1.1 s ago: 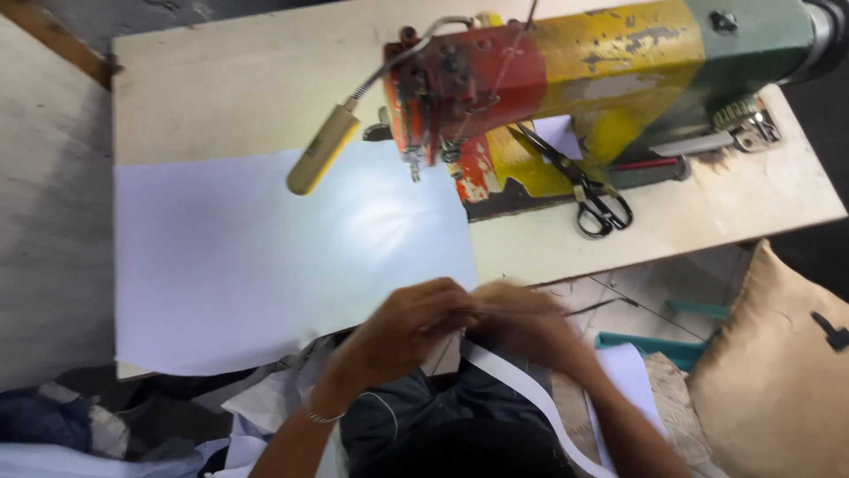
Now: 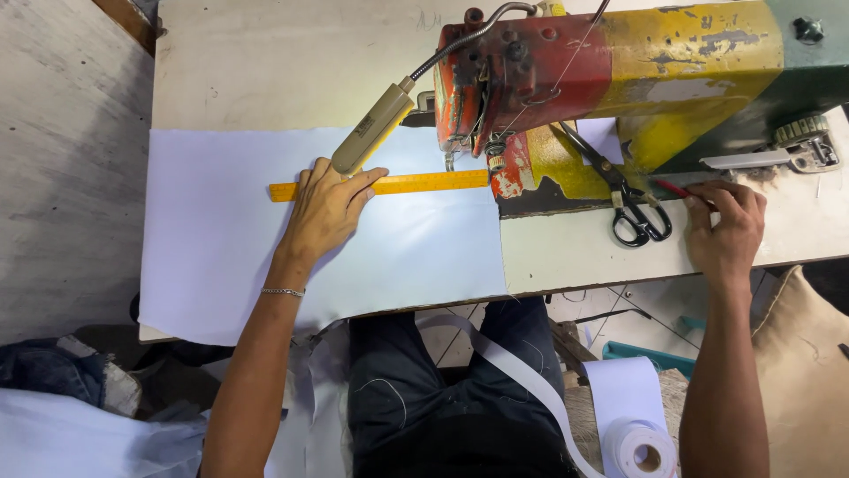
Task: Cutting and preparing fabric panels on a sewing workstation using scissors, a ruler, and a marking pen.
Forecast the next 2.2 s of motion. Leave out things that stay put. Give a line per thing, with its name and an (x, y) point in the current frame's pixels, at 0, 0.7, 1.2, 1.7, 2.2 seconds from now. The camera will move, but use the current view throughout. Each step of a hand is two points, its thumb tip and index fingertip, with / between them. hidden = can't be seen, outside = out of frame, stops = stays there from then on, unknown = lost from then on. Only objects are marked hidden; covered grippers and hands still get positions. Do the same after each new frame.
red marking pen: (683, 193) (726, 185) (508, 189) (477, 168) (468, 245)
right hand: (696, 199)/(694, 187) (733, 193)/(733, 187) (525, 205)/(512, 192) (497, 189)/(490, 186) (463, 279)/(463, 259)

